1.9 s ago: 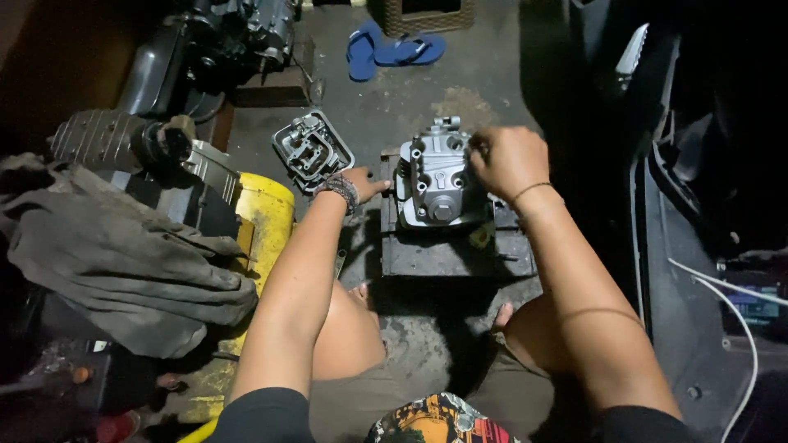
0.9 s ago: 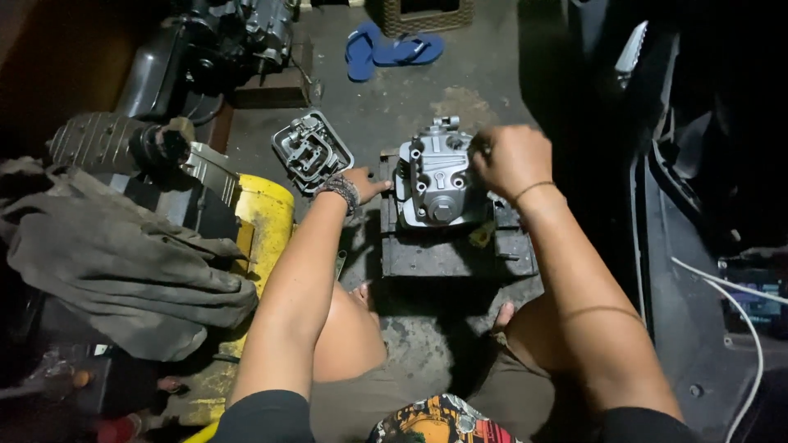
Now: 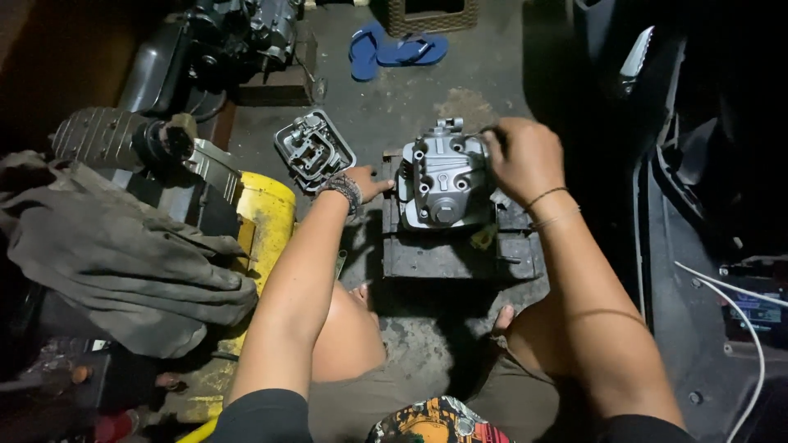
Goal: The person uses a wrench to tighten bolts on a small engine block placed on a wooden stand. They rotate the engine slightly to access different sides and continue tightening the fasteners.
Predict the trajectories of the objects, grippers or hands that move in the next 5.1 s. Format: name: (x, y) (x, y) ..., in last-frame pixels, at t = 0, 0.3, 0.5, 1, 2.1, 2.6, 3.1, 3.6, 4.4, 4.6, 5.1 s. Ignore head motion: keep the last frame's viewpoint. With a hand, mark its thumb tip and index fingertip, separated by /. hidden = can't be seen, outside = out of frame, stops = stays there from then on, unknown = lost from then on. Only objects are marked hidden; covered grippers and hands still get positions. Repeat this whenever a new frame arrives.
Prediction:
small metal wrench: (484, 135) (485, 130) (482, 139) (479, 134) (473, 146) (495, 128) (471, 145) (479, 138) (486, 131) (478, 141) (474, 139)
right hand: (489, 141)/(494, 142) (490, 133)/(499, 136) (490, 147)/(495, 142) (487, 136)/(496, 137) (484, 149)/(486, 151) (505, 129)/(508, 133) (479, 152)/(483, 149) (489, 142)/(493, 142) (495, 133)/(502, 134) (487, 144)/(491, 141) (482, 138)/(486, 137)

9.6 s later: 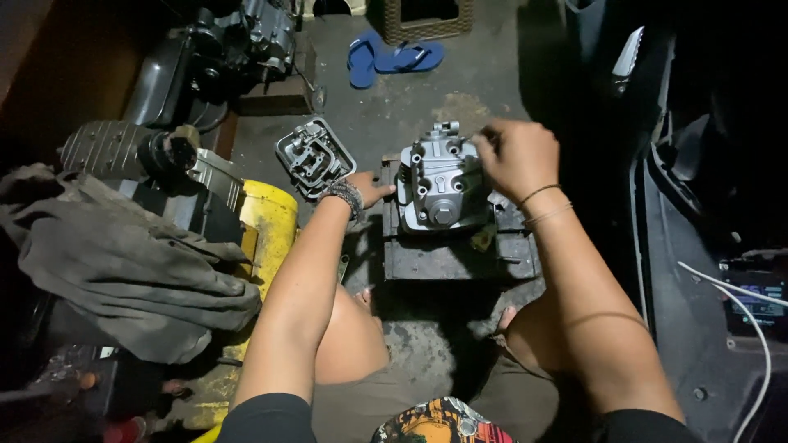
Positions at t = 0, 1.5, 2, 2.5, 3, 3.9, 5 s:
left hand: (396, 185)/(370, 177) (393, 184)/(373, 179) (394, 183)/(370, 175) (394, 184)/(372, 176) (396, 164)/(375, 159) (430, 155)/(419, 130) (425, 152)/(419, 132)
right hand: (483, 145)/(486, 142) (486, 143)/(491, 142) (485, 138)/(492, 137) (473, 153)/(477, 149) (486, 142)/(488, 144) (466, 164)/(467, 154) (490, 145)/(490, 143)

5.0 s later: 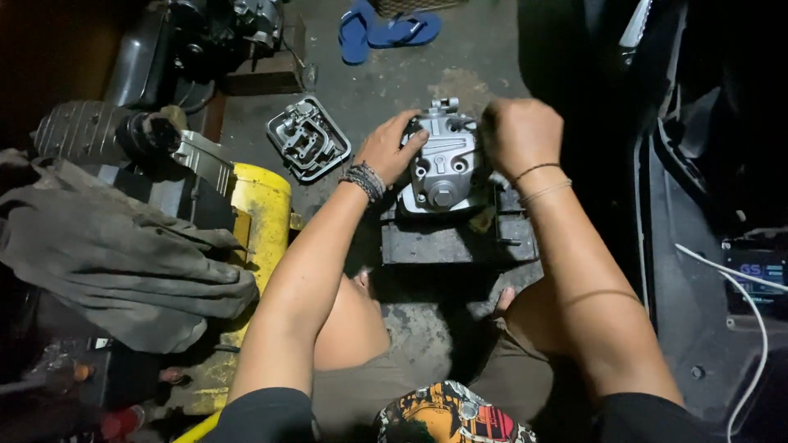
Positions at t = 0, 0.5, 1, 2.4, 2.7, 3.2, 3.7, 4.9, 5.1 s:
small metal wrench: (475, 126) (478, 117) (470, 129) (477, 120) (468, 123) (480, 100) (465, 121) (485, 106) (468, 123)
right hand: (492, 125)/(492, 123) (486, 120)/(496, 117) (483, 131)/(484, 126) (488, 121)/(493, 117) (476, 129)/(481, 120) (491, 108)/(498, 104) (472, 128)/(477, 123) (494, 114)/(504, 106) (474, 132)/(478, 122)

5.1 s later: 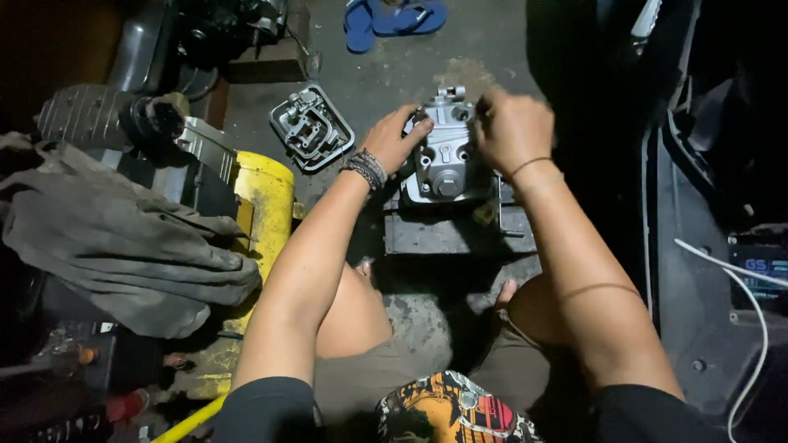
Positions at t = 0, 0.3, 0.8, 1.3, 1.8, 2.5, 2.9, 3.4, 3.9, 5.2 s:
small metal wrench: (475, 113) (468, 122) (481, 116) (484, 116) (490, 134) (478, 158) (474, 154) (489, 141) (479, 155) (477, 147)
left hand: (431, 122)/(419, 109) (432, 122)/(418, 111) (428, 123)/(414, 111) (440, 147)/(434, 95) (440, 147)/(423, 85) (435, 151)/(424, 97) stops
right hand: (480, 122)/(485, 112) (474, 128)/(479, 120) (489, 127)/(496, 120) (490, 123)/(494, 118) (499, 136)/(504, 131) (493, 160)/(492, 155) (487, 157)/(484, 151) (510, 145)/(508, 137) (495, 159)/(492, 152) (488, 146)/(490, 145)

